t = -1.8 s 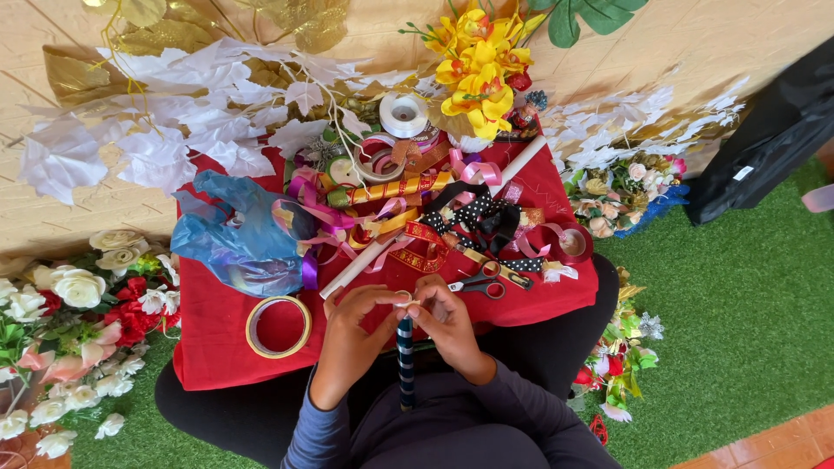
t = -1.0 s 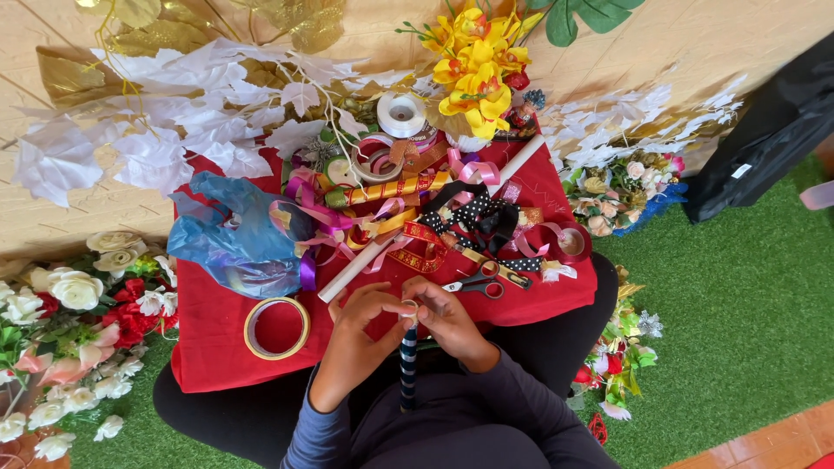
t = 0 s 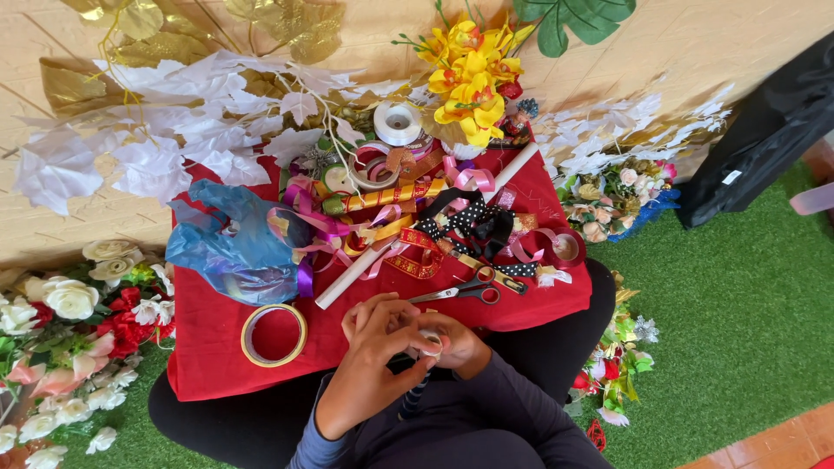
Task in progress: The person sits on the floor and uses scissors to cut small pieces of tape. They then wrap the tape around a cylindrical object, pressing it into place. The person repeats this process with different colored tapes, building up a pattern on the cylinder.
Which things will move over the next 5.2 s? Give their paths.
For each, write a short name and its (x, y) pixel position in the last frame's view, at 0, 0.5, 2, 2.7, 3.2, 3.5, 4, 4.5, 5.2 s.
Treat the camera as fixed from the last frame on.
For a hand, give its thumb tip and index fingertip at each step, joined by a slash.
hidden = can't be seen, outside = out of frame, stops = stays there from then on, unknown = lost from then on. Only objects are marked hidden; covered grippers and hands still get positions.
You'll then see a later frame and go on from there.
teal striped tube: (418, 380) (425, 377) (396, 330) (400, 325) (405, 329) (403, 328) (407, 327) (406, 326) (395, 319)
left hand: (435, 357)/(436, 351) (441, 360)/(450, 330) (398, 342)/(386, 326) (406, 336)/(391, 321) (414, 336)/(401, 323) (412, 338)/(395, 326) (420, 335)/(399, 324) (417, 335)/(400, 321) (405, 324)/(386, 312)
right hand: (444, 342)/(414, 346) (440, 346)/(424, 352) (408, 347)/(412, 324) (425, 355)/(413, 333) (425, 348)/(419, 326) (428, 345)/(415, 326) (429, 346)/(416, 315) (433, 352)/(416, 304) (426, 367)/(410, 312)

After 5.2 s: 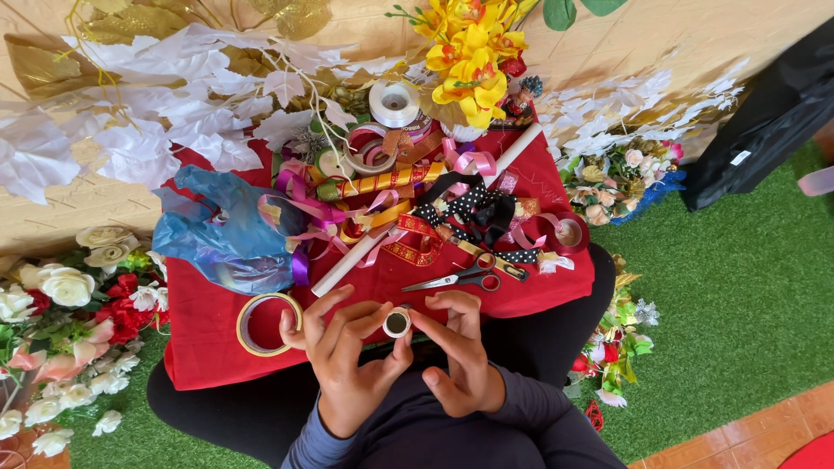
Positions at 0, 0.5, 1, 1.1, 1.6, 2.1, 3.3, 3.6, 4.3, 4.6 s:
left hand: (408, 326)/(388, 314) (417, 329)/(397, 318) (414, 334)/(393, 322) (407, 329)/(385, 319) (398, 334)/(375, 332) (396, 331)/(374, 324) (404, 339)/(392, 325) (411, 343)/(399, 331) (415, 345)/(405, 317) (412, 342)/(395, 315)
right hand: (431, 371)/(413, 313) (439, 379)/(414, 311) (446, 375)/(432, 319) (442, 375)/(427, 323) (536, 356)/(560, 270) (435, 372)/(412, 318) (416, 336)/(413, 334) (419, 339)/(421, 335) (428, 322)/(434, 311) (420, 343)/(425, 329)

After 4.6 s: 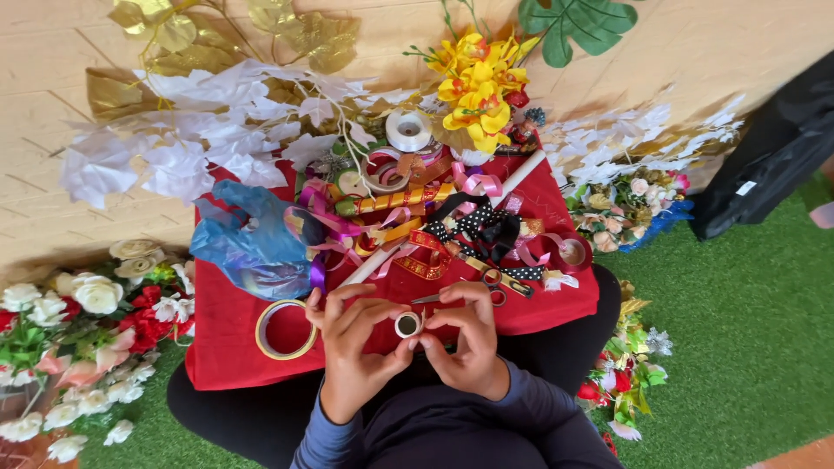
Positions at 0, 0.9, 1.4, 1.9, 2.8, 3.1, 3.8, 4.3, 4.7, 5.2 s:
teal striped tube: (408, 324) (399, 323) (383, 322) (379, 326) (425, 314) (428, 309) stops
left hand: (417, 334)/(402, 310) (396, 332)/(389, 320) (372, 328)/(363, 313) (365, 328)/(358, 320) (351, 323)/(349, 318) (357, 319)/(358, 314) (368, 331)/(363, 326) (367, 338)/(363, 336) (375, 315)/(373, 307) (374, 312)/(370, 304)
right hand: (425, 335)/(430, 324) (460, 284)/(459, 284) (479, 229)/(489, 208) (377, 343)/(362, 318) (407, 325)/(394, 295) (408, 317)/(398, 286) (414, 314)/(399, 290) (415, 314)/(402, 287) (416, 313)/(400, 286) (463, 289)/(449, 266)

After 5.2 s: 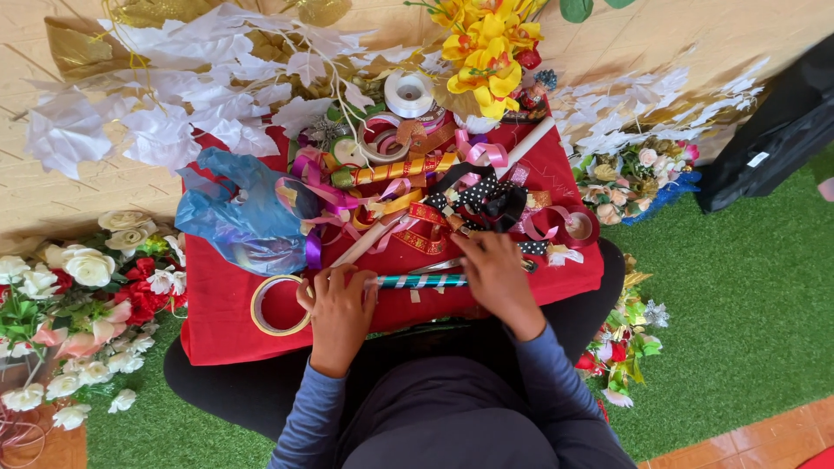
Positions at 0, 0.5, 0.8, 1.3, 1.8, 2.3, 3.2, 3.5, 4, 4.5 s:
black-handled scissors: (456, 262) (466, 260) (467, 259) (482, 247) (492, 238) (537, 236) (459, 290) (459, 290) (486, 267) (477, 319)
yellowish tape roll: (281, 305) (281, 305) (281, 305) (284, 305) (281, 305) (295, 315) (413, 326) (414, 326) (407, 318) (397, 314)
left hand: (373, 287)/(368, 279) (373, 288)/(368, 280) (374, 287)/(368, 277) (317, 304)/(300, 286) (312, 319)/(297, 302) (308, 345)/(300, 335) (425, 351)/(424, 332) (427, 349)/(427, 331) (414, 337)/(413, 322) (400, 335)/(401, 320)
right hand: (465, 263)/(451, 240) (490, 255)/(478, 246) (496, 262)/(477, 250) (511, 254)/(493, 234) (534, 252)/(520, 225) (533, 249)/(548, 229) (444, 312)/(444, 294) (446, 311)/(446, 289) (462, 308)/(460, 282) (495, 378)/(474, 329)

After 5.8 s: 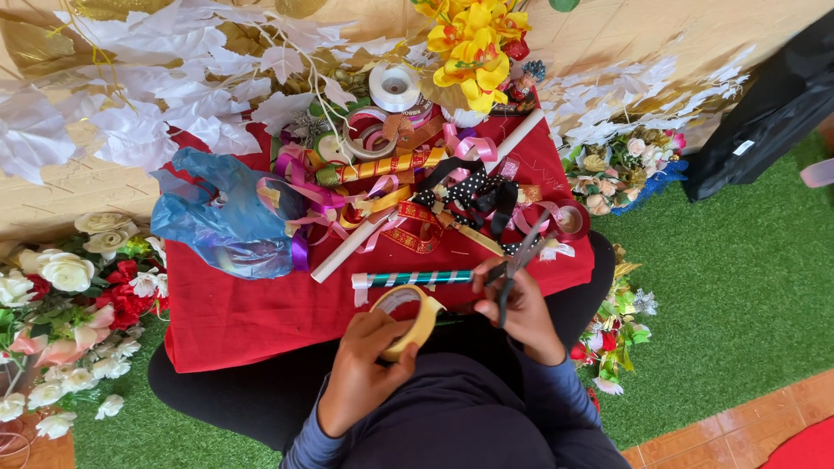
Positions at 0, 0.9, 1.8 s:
black-handled scissors: (515, 264) (497, 287) (455, 301)
yellowish tape roll: (404, 320) (408, 327) (367, 297)
left hand: (417, 343)/(418, 323) (425, 348)/(425, 326) (376, 310)/(375, 294)
right hand: (474, 303)/(477, 274) (447, 307)/(457, 293) (456, 351)/(448, 303)

